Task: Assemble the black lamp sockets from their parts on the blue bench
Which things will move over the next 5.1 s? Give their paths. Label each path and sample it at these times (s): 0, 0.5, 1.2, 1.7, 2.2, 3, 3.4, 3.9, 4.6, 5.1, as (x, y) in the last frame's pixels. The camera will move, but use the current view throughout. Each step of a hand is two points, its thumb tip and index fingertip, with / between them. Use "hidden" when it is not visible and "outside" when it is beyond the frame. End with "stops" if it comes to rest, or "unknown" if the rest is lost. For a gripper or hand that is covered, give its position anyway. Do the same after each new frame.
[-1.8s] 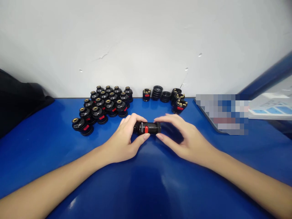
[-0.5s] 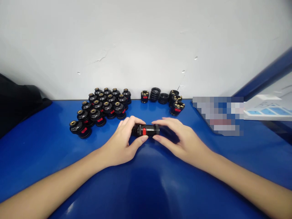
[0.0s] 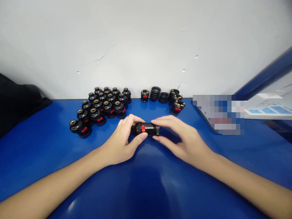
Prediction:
black threaded shade ring: (157, 130) (157, 129) (160, 129) (166, 116) (166, 92) stops
black socket body with red switch: (149, 129) (148, 128) (149, 128) (149, 127) (149, 127) (149, 127) (149, 126) (150, 129) (151, 134) (149, 137)
left hand: (146, 133)/(145, 126) (145, 133)/(144, 126) (145, 133)/(144, 124) (144, 132)/(142, 124) (144, 133)/(143, 124) (144, 132)/(143, 124) (145, 132)/(143, 123) (146, 132)/(144, 128) (144, 132)/(143, 131) (142, 124)/(141, 133)
right hand: (157, 135)/(152, 125) (157, 136)/(151, 125) (158, 137)/(154, 124) (165, 120)/(158, 108) (165, 93)/(167, 94) (164, 93)/(164, 96) (157, 97)/(157, 101) (146, 131)/(144, 131) (147, 141)/(145, 130) (151, 141)/(145, 129)

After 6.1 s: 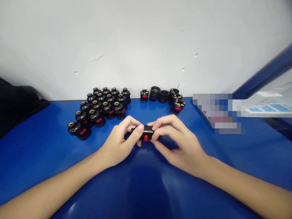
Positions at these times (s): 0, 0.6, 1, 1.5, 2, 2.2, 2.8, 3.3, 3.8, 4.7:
black socket body with red switch: (151, 133) (152, 131) (152, 124) (153, 122) (149, 113) (144, 110) (136, 96) stops
black domed socket cap: (139, 131) (138, 129) (134, 124) (133, 122) (133, 122) (133, 121) (134, 122) (139, 124) (154, 87) (155, 88)
black threaded shade ring: (120, 116) (120, 116) hidden hidden hidden hidden hidden hidden hidden (128, 118)
black socket body with red switch: (120, 111) (120, 111) (120, 111) (120, 111) (120, 111) (120, 111) (120, 111) (120, 111) (123, 112) (127, 114)
black domed socket cap: (118, 106) (118, 106) (118, 106) (118, 106) (118, 106) (118, 106) (118, 106) (118, 106) (118, 106) (125, 109)
left hand: (145, 126)/(143, 131) (144, 129)/(141, 126) (141, 124)/(136, 117) (139, 124)/(135, 114) (137, 125)/(134, 115) (137, 125)/(134, 114) (137, 126)/(134, 114) (143, 130)/(137, 113) (131, 124)/(136, 112) (127, 122)/(136, 111)
right hand: (156, 137)/(154, 140) (150, 137)/(148, 127) (153, 130)/(150, 120) (155, 128)/(152, 122) (155, 125)/(150, 111) (151, 121)/(145, 108) (145, 104)/(136, 94) (146, 128)/(143, 130) (158, 90)/(154, 92) (160, 89)/(156, 90)

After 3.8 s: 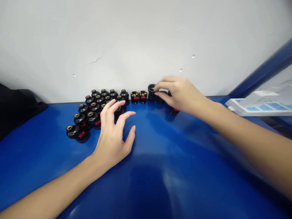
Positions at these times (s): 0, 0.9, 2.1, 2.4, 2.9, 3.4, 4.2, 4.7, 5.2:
black threaded shade ring: hidden (127, 120) (150, 129) (150, 130) (150, 127) stops
black socket body with red switch: (121, 114) (126, 117) (144, 128) (144, 128) (143, 128) stops
black domed socket cap: (118, 109) (124, 111) (134, 127) (134, 128) stops
left hand: (131, 126)/(135, 114) (127, 124)/(136, 113) (140, 131)/(142, 125) (141, 132)/(142, 125) (140, 133)/(141, 124) (140, 132)/(140, 124) stops
right hand: (157, 91)/(153, 94) (158, 90)/(155, 92) (147, 135)/(148, 127) (145, 138)/(146, 121) (148, 135)/(146, 120) stops

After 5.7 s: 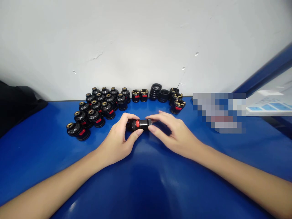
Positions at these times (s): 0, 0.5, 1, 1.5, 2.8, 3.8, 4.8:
black threaded shade ring: (150, 124) (150, 124) (150, 125) (150, 124) (151, 124) (151, 125) (156, 115)
left hand: (140, 129)/(139, 122) (141, 129)/(140, 122) (140, 128)/(139, 122) (139, 126)/(138, 121) (140, 127)/(139, 121) (139, 125)/(139, 121) (137, 122)/(136, 119)
right hand: (147, 129)/(146, 120) (148, 131)/(145, 121) (149, 131)/(147, 123) (150, 131)/(146, 121) (149, 130)/(147, 122) (153, 130)/(148, 127) (154, 123)/(160, 117)

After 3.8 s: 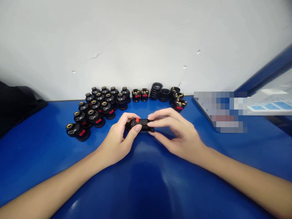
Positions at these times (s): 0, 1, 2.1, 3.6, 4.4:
black threaded shade ring: (152, 126) (157, 115) (166, 91) stops
left hand: (140, 125)/(139, 121) (137, 122)/(136, 119) (138, 124)/(137, 120) (141, 127)/(139, 128) (140, 126)/(139, 123)
right hand: (154, 130)/(149, 127) (155, 123)/(160, 117) (173, 90)/(170, 90) (144, 130)/(142, 130) (150, 134)/(141, 128)

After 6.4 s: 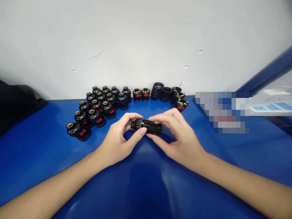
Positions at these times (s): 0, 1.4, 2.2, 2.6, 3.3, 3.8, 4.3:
black socket body with red switch: (153, 127) (148, 111) (146, 103) stops
black domed socket cap: (136, 125) (134, 122) (136, 121) (137, 121) (159, 82) stops
left hand: (145, 130)/(144, 120) (142, 126)/(139, 116) (142, 124)/(134, 112) (143, 127)/(133, 110) (138, 126)/(137, 111) (135, 125)/(134, 111) (135, 125)/(134, 111)
right hand: (152, 132)/(149, 121) (153, 130)/(146, 109) (147, 118)/(142, 105) (146, 125)/(141, 128) (163, 86)/(159, 91) (162, 88)/(158, 90) (159, 90)/(156, 87)

